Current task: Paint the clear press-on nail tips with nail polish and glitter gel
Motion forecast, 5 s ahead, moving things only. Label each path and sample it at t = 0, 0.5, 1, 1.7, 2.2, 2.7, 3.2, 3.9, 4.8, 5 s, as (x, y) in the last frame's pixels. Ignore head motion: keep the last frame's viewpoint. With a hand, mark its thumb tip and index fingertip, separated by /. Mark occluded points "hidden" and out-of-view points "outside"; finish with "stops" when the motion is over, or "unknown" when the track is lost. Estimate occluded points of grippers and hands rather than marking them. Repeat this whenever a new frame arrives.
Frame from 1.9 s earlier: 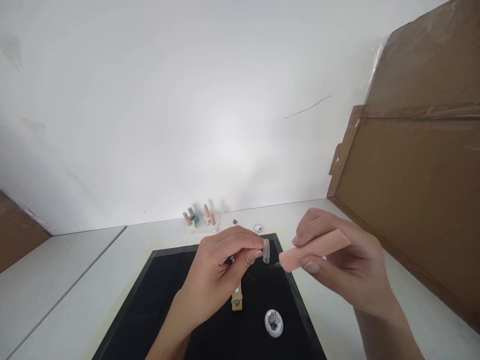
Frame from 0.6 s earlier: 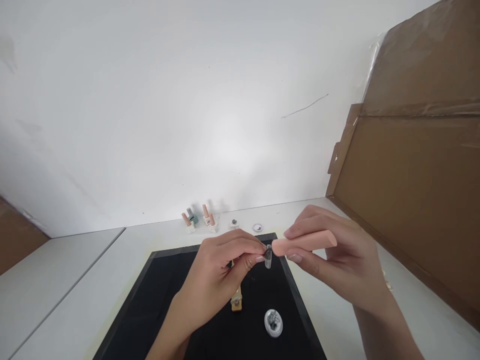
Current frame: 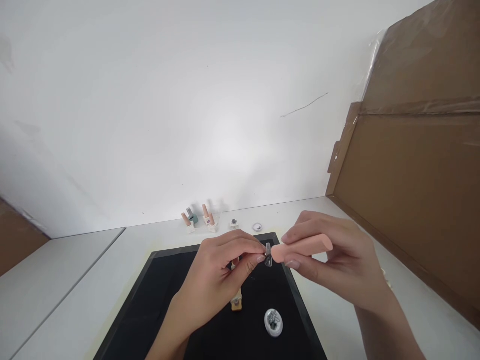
pink-handled nail polish brush: (301, 248) (306, 250) (299, 235) (299, 234) (304, 240) (303, 245) (304, 248) (305, 236) (307, 242) (312, 253)
clear nail tip on metal stand: (269, 255) (265, 254) (266, 258) (266, 261) (266, 263) (265, 262) (263, 260) (262, 259) stops
left hand: (257, 253)/(271, 259) (256, 254)/(267, 259) (257, 256)/(268, 262) (255, 257)/(266, 266) (256, 260)/(268, 269) (255, 259)/(267, 266) (254, 258)/(265, 265) (253, 256)/(263, 264) stops
right hand: (280, 255)/(284, 256) (285, 259)/(294, 259) (285, 245)/(283, 241) (286, 244)/(280, 235) (286, 249)/(284, 243) (286, 255)/(286, 254) (288, 259)/(286, 257) (290, 249)/(288, 232) (294, 253)/(290, 251) (296, 265)/(291, 260)

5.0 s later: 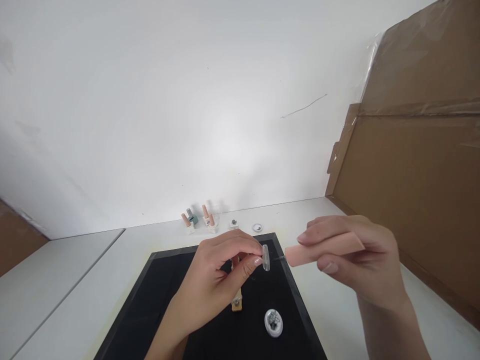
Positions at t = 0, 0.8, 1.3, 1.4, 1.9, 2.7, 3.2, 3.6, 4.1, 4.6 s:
pink-handled nail polish brush: (321, 250) (321, 250) (313, 246) (313, 245) (320, 241) (335, 237) (335, 229) (338, 231) (343, 234) (340, 236)
clear nail tip on metal stand: (265, 258) (257, 251) (258, 256) (259, 258) (244, 239) (235, 285) (237, 285) (236, 286) stops
left hand: (256, 256)/(267, 262) (254, 249)/(263, 256) (254, 252)/(265, 262) (254, 253)/(265, 265) (239, 241)/(245, 251) (239, 282)/(238, 289) (244, 282)/(241, 291) (243, 283)/(239, 295) (239, 286)/(238, 292) (239, 308)/(238, 303)
right hand: (305, 262)/(301, 257) (315, 278)/(303, 248) (305, 267)/(293, 245) (305, 265)/(296, 245) (307, 255)/(304, 247) (331, 251)/(319, 236) (332, 239)/(322, 232) (337, 242)/(328, 236) (338, 243)/(333, 240) (328, 238)/(330, 242)

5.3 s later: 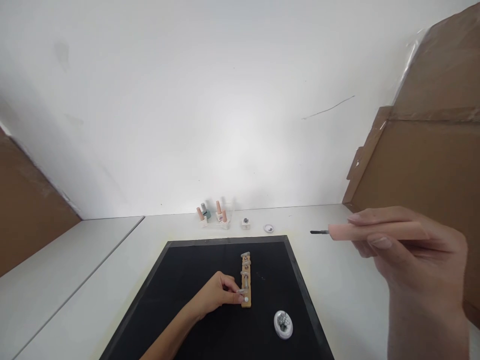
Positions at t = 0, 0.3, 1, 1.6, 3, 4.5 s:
pink-handled nail polish brush: (371, 232) (425, 238) (426, 235) (399, 239) (389, 242) (388, 233)
clear nail tip on metal stand: (242, 294) (241, 289) (300, 247) (311, 251) (314, 250) (319, 252)
left hand: (249, 300)/(242, 302) (252, 302)/(242, 302) (288, 246)/(304, 255) (307, 251)/(320, 261) (308, 248)/(321, 254) (308, 250)/(324, 255)
right hand: (356, 235)/(361, 237) (399, 239)/(410, 250) (431, 237)/(413, 246) (432, 252)/(384, 245) (421, 254)/(380, 248) (384, 251)/(383, 242)

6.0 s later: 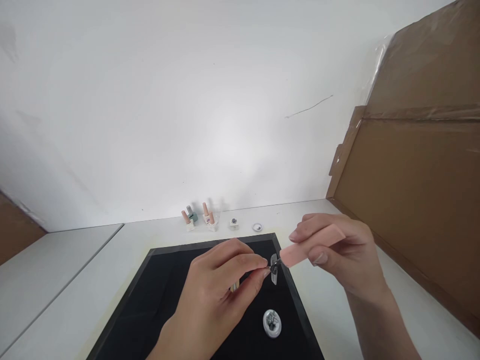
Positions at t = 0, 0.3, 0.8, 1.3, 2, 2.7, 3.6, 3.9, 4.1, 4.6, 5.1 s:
pink-handled nail polish brush: (311, 245) (312, 231) (291, 254) (275, 298) (273, 298) (271, 299) (272, 300) (275, 304) (275, 303) (272, 294) (269, 296)
clear nail tip on metal stand: (274, 269) (275, 270) (252, 250) (247, 244) stops
left hand: (258, 263)/(270, 270) (258, 263)/(271, 273) (237, 250)/(248, 254) (232, 247)/(243, 251) stops
right hand: (301, 252)/(298, 259) (305, 234)/(302, 246) (282, 265)/(282, 272) (278, 318)/(275, 320) (281, 311)/(273, 311) (278, 315)/(270, 311) (278, 314)/(272, 310) (278, 310)/(277, 313) (278, 310)/(279, 311) (275, 298)/(275, 302) (265, 305)/(266, 301)

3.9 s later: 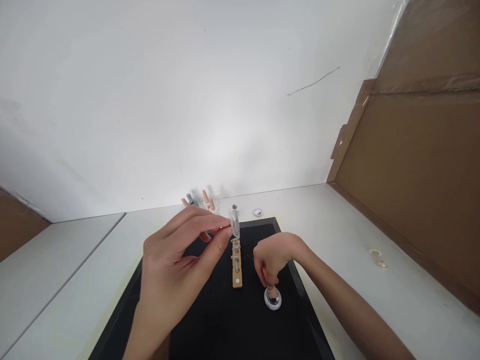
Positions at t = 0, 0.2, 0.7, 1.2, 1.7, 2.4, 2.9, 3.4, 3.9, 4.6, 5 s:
pink-handled nail polish brush: (270, 283) (270, 283) (268, 274) (265, 276) (267, 276) (268, 277) (269, 275) (269, 276) (271, 276) (287, 218) (278, 220)
clear nail tip on metal stand: (235, 223) (234, 223) (233, 224) (234, 223) (234, 223) (234, 223) (234, 223) (235, 223) (235, 224) (235, 229) (233, 239)
left hand: (220, 227)/(231, 232) (220, 227)/(231, 231) (220, 228)/(231, 232) (220, 228)/(231, 232) (220, 228)/(231, 231) (221, 228)/(232, 230) (221, 227)/(230, 231) (221, 228)/(232, 231) (221, 228)/(232, 232) (224, 232)/(233, 240) (224, 240)/(231, 250)
right hand: (273, 289)/(273, 291) (273, 289)/(274, 290) (271, 278)/(270, 281) (260, 284)/(262, 281) (263, 283)/(266, 281) (270, 285)/(268, 282) (265, 283)/(263, 278) (264, 283)/(262, 278) (274, 283)/(270, 283) (290, 218)/(281, 210) (279, 223)/(270, 213)

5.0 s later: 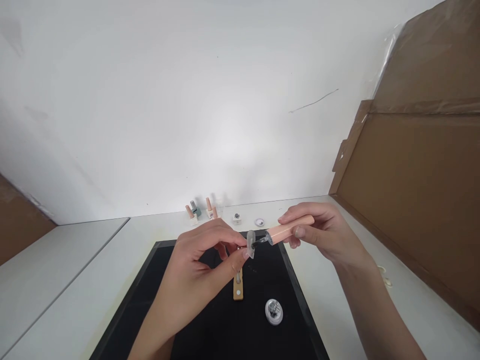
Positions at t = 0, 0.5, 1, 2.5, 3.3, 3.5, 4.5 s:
pink-handled nail polish brush: (288, 230) (291, 231) (296, 233) (301, 242) (304, 251) (305, 252) (303, 235)
clear nail tip on metal stand: (251, 244) (248, 245) (249, 246) (257, 246) (257, 245) (256, 246) (260, 258)
left hand: (242, 245)/(250, 253) (241, 247)/(246, 256) (244, 250)/(247, 257) (247, 247)/(256, 253) (243, 244)/(255, 250) (244, 245)/(256, 250) (246, 255)/(259, 261)
right hand: (289, 232)/(281, 224) (290, 238)/(287, 232) (299, 236)/(285, 249) (304, 245)/(290, 264) (315, 259)/(296, 282) (314, 258)/(295, 276) (306, 239)/(289, 252)

